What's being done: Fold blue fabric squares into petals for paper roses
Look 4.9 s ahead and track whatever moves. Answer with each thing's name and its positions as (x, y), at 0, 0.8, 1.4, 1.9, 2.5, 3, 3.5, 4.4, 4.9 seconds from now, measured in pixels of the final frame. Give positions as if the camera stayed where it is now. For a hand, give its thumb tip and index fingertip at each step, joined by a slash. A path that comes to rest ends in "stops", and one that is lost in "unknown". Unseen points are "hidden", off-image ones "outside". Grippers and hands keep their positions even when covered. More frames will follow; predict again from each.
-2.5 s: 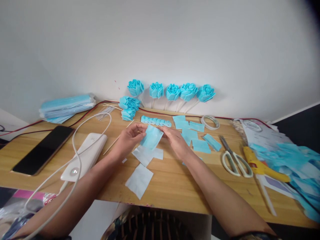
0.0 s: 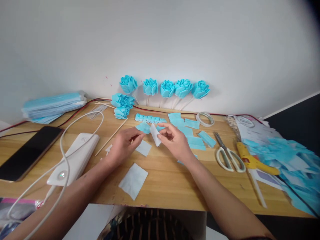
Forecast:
blue fabric square with white back: (155, 134) (148, 142) (149, 139) (158, 132) (157, 146) stops
creased blue fabric square with white back: (144, 148) (144, 148) (144, 148) (144, 148) (142, 145) (145, 143) (149, 139) (136, 154) (136, 154)
left hand: (143, 135)/(144, 139) (145, 139)/(147, 131) (148, 140)/(150, 129) (146, 138)/(145, 142) (143, 144)/(140, 146) (144, 136)/(143, 138) (148, 138)/(147, 126) (128, 123)/(127, 114) (132, 128)/(134, 118)
right hand: (159, 135)/(157, 126) (159, 138)/(152, 131) (156, 142)/(155, 143) (163, 130)/(164, 134) (161, 138)/(161, 146) (151, 142)/(147, 134) (153, 140)/(153, 141) (145, 142)/(138, 139) (133, 213)/(135, 193)

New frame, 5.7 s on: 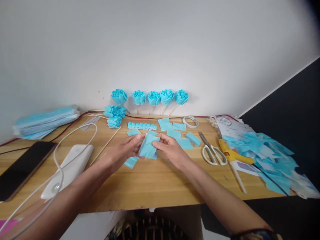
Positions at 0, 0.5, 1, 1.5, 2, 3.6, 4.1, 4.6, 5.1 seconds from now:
large blue fabric square with white back: (149, 145) (148, 136) (149, 140) (147, 170) stops
blue and white fabric piece: (153, 135) (153, 135) (153, 135) (153, 135) hidden (149, 142) stops
left hand: (144, 135)/(151, 139) (150, 134)/(147, 136) (145, 133)/(143, 139) (130, 125)/(130, 122) (122, 123)/(122, 119) (148, 143)/(145, 126) (151, 144)/(150, 151) (144, 134)/(144, 138) (151, 141)/(151, 139)
right hand: (153, 142)/(154, 142) (155, 133)/(156, 141) (155, 136)/(158, 144) (148, 154)/(147, 154) (143, 131)/(146, 135) (151, 136)/(149, 136) (155, 133)/(154, 135) (152, 135)/(151, 139) (153, 135)/(152, 138)

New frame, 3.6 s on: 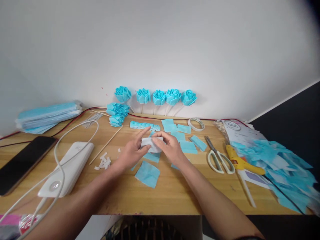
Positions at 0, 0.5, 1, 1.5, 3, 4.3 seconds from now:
blue and white fabric piece: (150, 144) (154, 143) (150, 144) (151, 143) (148, 133) (149, 140)
left hand: (150, 146)/(148, 127) (152, 147)/(151, 154) (146, 136)/(146, 140) (153, 144)/(152, 142) (150, 140)/(146, 144) (151, 145)/(148, 150)
right hand: (153, 138)/(151, 139) (157, 135)/(156, 137) (154, 138)/(153, 141) (155, 137)/(154, 140) (155, 137)/(154, 137) (154, 139)/(151, 130)

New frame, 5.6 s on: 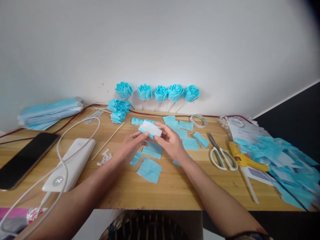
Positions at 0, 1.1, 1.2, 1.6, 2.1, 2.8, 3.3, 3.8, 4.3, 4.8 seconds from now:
blue and white fabric piece: (150, 129) (155, 140) (155, 140) (147, 131) (147, 131) (148, 131) (150, 131) (150, 131) (151, 134) (153, 132)
left hand: (151, 133)/(151, 137) (155, 142)/(151, 150) (155, 143)/(150, 151) (148, 132)/(148, 137) (148, 132)/(146, 138) (151, 135)/(149, 143) (152, 137)/(149, 143) (149, 135)/(146, 141) (149, 137)/(146, 142) (151, 135)/(150, 141)
right hand: (154, 137)/(153, 124) (158, 133)/(156, 122) (157, 134)/(156, 122) (166, 128)/(162, 116) (154, 139)/(148, 139) (155, 136)/(155, 137) (156, 136)/(155, 127) (155, 137)/(153, 123) (160, 130)/(155, 122) (155, 136)/(154, 121)

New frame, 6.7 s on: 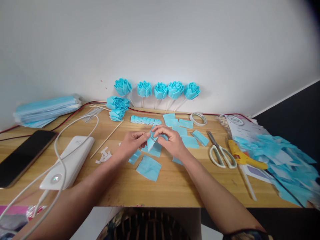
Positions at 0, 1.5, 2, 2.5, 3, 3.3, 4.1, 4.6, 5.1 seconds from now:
blue and white fabric piece: (151, 140) (149, 131) (151, 132) stops
left hand: (153, 134)/(145, 146) (145, 127)/(143, 135) (148, 130)/(145, 137) (147, 129)/(144, 138) (148, 131)/(146, 138) (145, 127)/(144, 139) (153, 136)/(148, 142) (149, 133)/(144, 139) (143, 126)/(141, 136)
right hand: (158, 138)/(154, 139) (154, 134)/(155, 137) (151, 137)/(152, 140) (157, 129)/(153, 128) (152, 134)/(159, 140) (153, 133)/(160, 140) (153, 134)/(154, 136) (153, 132)/(156, 140) (154, 134)/(160, 139)

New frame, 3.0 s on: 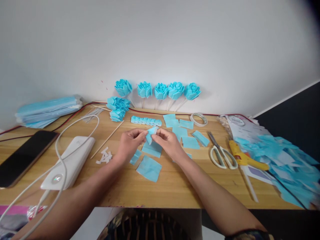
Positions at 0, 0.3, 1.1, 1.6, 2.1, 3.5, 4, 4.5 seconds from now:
blue and white fabric piece: (151, 134) (151, 134) (153, 135) (151, 134) (152, 134) (146, 130) (159, 121) (154, 123)
left hand: (149, 132)/(146, 139) (145, 127)/(145, 139) (154, 137)/(148, 142) (149, 133)/(145, 140) (144, 127)/(141, 137) (146, 131)/(141, 139) (157, 123)/(153, 128) (153, 125)/(149, 128)
right hand: (152, 135)/(159, 141) (153, 134)/(160, 140) (153, 134)/(154, 137) (153, 133)/(156, 140) (154, 135)/(161, 140) (159, 128)/(155, 136) (159, 131)/(154, 138) (156, 137)/(152, 145)

